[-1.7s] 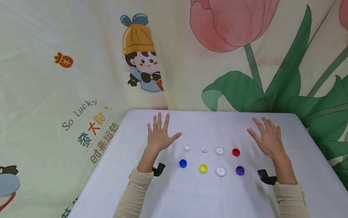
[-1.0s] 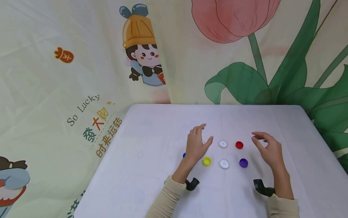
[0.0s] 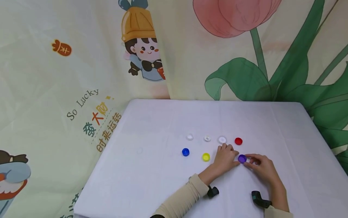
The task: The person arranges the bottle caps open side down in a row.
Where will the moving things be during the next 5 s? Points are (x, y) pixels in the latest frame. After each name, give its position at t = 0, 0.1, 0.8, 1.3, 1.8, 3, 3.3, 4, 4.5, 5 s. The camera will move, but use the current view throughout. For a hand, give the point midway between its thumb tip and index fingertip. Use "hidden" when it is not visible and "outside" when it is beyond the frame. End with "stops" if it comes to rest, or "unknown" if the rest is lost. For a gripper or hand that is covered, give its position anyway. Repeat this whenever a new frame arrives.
purple bottle cap: (242, 159) (242, 159) (241, 155) (238, 149) (228, 151) (226, 152) (225, 151) (225, 149) (226, 151) (226, 152)
left hand: (229, 157) (229, 156) (230, 154) (226, 148) (217, 150) (214, 151) (213, 150) (214, 148) (215, 150) (215, 151)
right hand: (234, 158) (233, 157) (233, 155) (230, 149) (221, 150) stops

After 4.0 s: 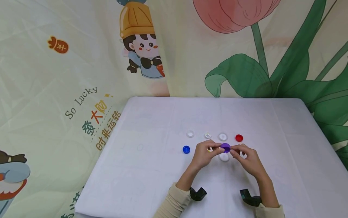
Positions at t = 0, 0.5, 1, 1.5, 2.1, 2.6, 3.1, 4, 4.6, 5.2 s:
purple bottle cap: (225, 148) (226, 150) (226, 151) (228, 150) (230, 150) (238, 146) (242, 151) (242, 155) stops
left hand: (214, 147) (215, 149) (215, 150) (216, 149) (217, 148) (226, 146) (230, 150) (229, 153) (225, 148) (214, 150)
right hand: (219, 149) (219, 149) (218, 150) (220, 149) (222, 149) (230, 147) (233, 150) (233, 153) (231, 151) (220, 152)

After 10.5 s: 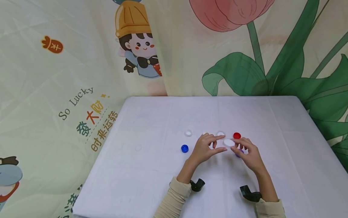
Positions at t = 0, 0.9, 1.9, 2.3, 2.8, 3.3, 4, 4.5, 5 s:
large white bottle cap: (229, 143) (226, 144) (224, 153) (224, 153) hidden hidden hidden hidden hidden
yellow bottle cap: hidden hidden hidden hidden (206, 153) (206, 152) (208, 147) (211, 143) (212, 144)
left hand: (215, 143) (214, 144) (211, 151) (208, 149) (195, 150) (195, 151) (197, 147) (200, 144) (200, 140)
right hand: (221, 144) (219, 144) (216, 152) (215, 150) (203, 147) (198, 151) (200, 147) (203, 144) (204, 144)

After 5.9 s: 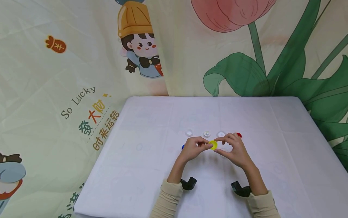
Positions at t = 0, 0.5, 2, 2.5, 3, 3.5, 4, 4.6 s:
yellow bottle cap: (213, 145) (213, 142) (214, 144) (213, 143) (208, 146) (206, 150) stops
left hand: (202, 144) (202, 142) (202, 142) (201, 143) (197, 145) (195, 149) (193, 147) (179, 145)
right hand: (205, 145) (206, 144) (206, 143) (205, 144) (200, 146) (198, 150) (197, 149) (186, 148)

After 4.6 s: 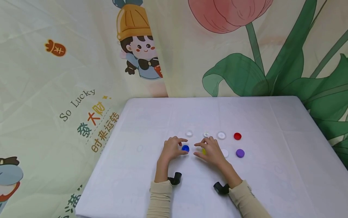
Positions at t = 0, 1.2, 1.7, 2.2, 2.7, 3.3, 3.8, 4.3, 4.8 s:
blue bottle cap: (185, 149) (191, 144) (199, 142) (202, 142) (202, 142) (201, 139) (202, 141) stops
left hand: (179, 146) (181, 144) (188, 142) (189, 139) stops
right hand: (185, 149) (183, 144) (191, 143) (195, 142) stops

